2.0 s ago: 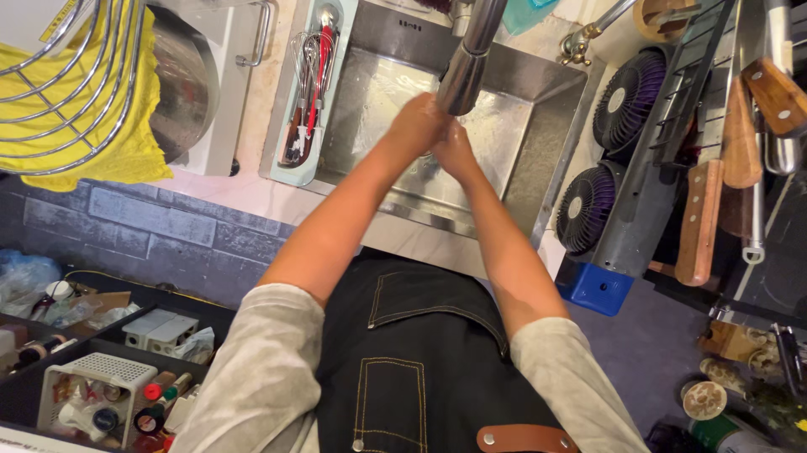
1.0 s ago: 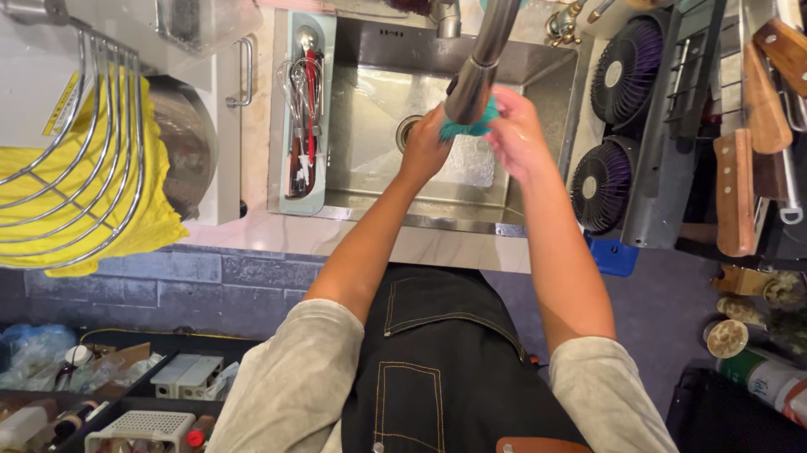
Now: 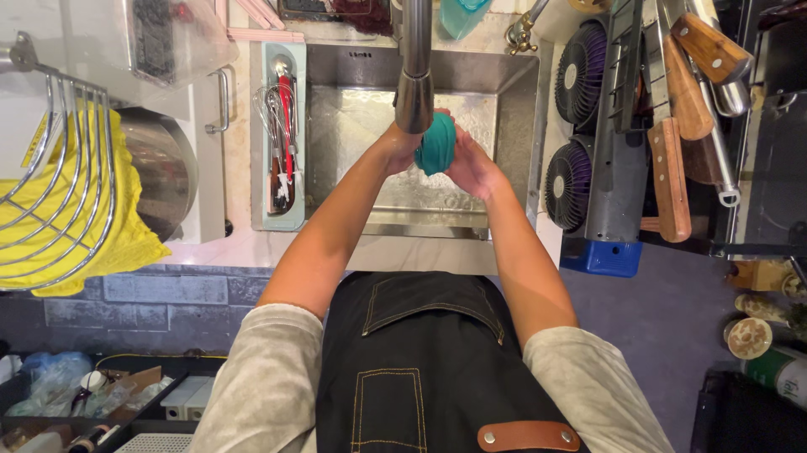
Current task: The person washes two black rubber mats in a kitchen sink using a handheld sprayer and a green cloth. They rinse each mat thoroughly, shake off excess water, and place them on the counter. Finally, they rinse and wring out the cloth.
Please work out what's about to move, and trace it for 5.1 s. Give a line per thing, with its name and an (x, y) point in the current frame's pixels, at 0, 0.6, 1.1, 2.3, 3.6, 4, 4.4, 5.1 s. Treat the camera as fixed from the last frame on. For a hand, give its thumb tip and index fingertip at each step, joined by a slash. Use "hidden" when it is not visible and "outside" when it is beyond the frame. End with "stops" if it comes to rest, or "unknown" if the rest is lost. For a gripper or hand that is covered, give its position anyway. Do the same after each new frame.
teal green cloth: (436, 143) (422, 141) (415, 136) (437, 146) hidden (409, 141) (415, 143) (409, 189)
left hand: (436, 114)/(444, 117) (394, 97)/(403, 77) (405, 53)/(412, 35) (423, 153)/(425, 149) (406, 136)/(404, 138) (414, 155)/(409, 148) (413, 169)/(413, 165) (409, 192)/(417, 184)
right hand: (471, 139)/(439, 122) (407, 146)/(409, 147) (403, 144)/(405, 145) (431, 155)/(443, 151) (405, 142)/(410, 134) (420, 135)/(424, 134) (433, 140)/(439, 139) (417, 214)/(418, 183)

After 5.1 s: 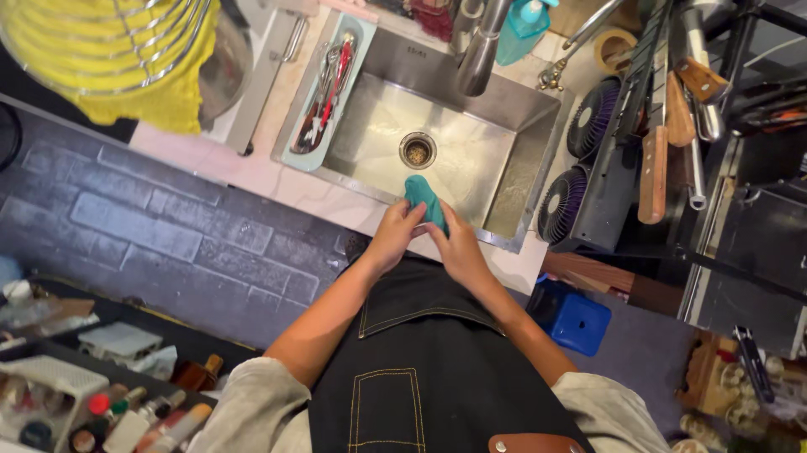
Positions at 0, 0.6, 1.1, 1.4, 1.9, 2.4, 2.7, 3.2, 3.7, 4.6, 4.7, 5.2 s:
teal green cloth: (425, 203) (457, 227) (451, 229) (461, 234) (421, 184) (465, 222) (461, 207) (521, 218) (475, 245) (413, 231) (403, 235) (392, 265)
left hand: (424, 206)/(431, 204) (417, 228)/(416, 239) (418, 209)/(418, 206) (429, 216)/(426, 212) (465, 205)/(464, 199) (451, 211)/(448, 184) (464, 196)/(458, 183) (434, 221)/(445, 227) (439, 244)/(454, 242) (392, 246)/(405, 234) (383, 250)/(393, 239) (398, 264)/(407, 257)
right hand: (428, 224)/(436, 198) (507, 228)/(493, 223) (493, 252)/(486, 245) (501, 258)/(494, 252) (489, 241)/(502, 224) (485, 212)/(499, 200) (491, 206)/(504, 202) (597, 205)/(579, 178) (544, 263)/(566, 260) (571, 213)/(576, 213) (501, 170)/(498, 167) (461, 263)/(455, 220)

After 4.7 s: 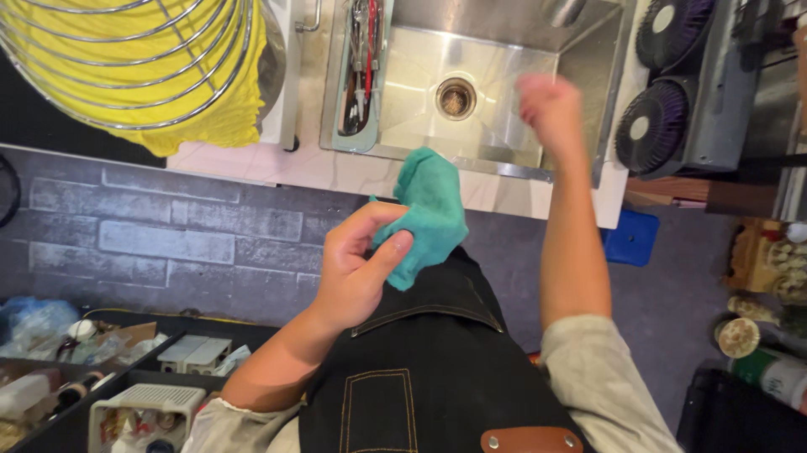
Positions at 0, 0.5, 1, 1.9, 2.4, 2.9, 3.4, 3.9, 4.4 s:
teal green cloth: (426, 214) (420, 252) (456, 165) (502, 53) (472, 203) (461, 164) (503, 185) (397, 157) (365, 170)
left hand: (407, 236)/(416, 221) (427, 250)/(436, 238) (392, 99)/(415, 71) outside (382, 235)/(382, 228) (450, 201)/(453, 161) (471, 225)/(485, 194) (391, 204)/(393, 165) (314, 247)/(302, 229)
right hand: (525, 90)/(522, 87) (495, 222)/(482, 175) (539, 163)/(545, 159) (683, 66)/(682, 49) (559, 264)/(549, 255) (469, 203)/(479, 172) (500, 233)/(519, 196) (424, 209)/(421, 177) (354, 181)/(352, 166)

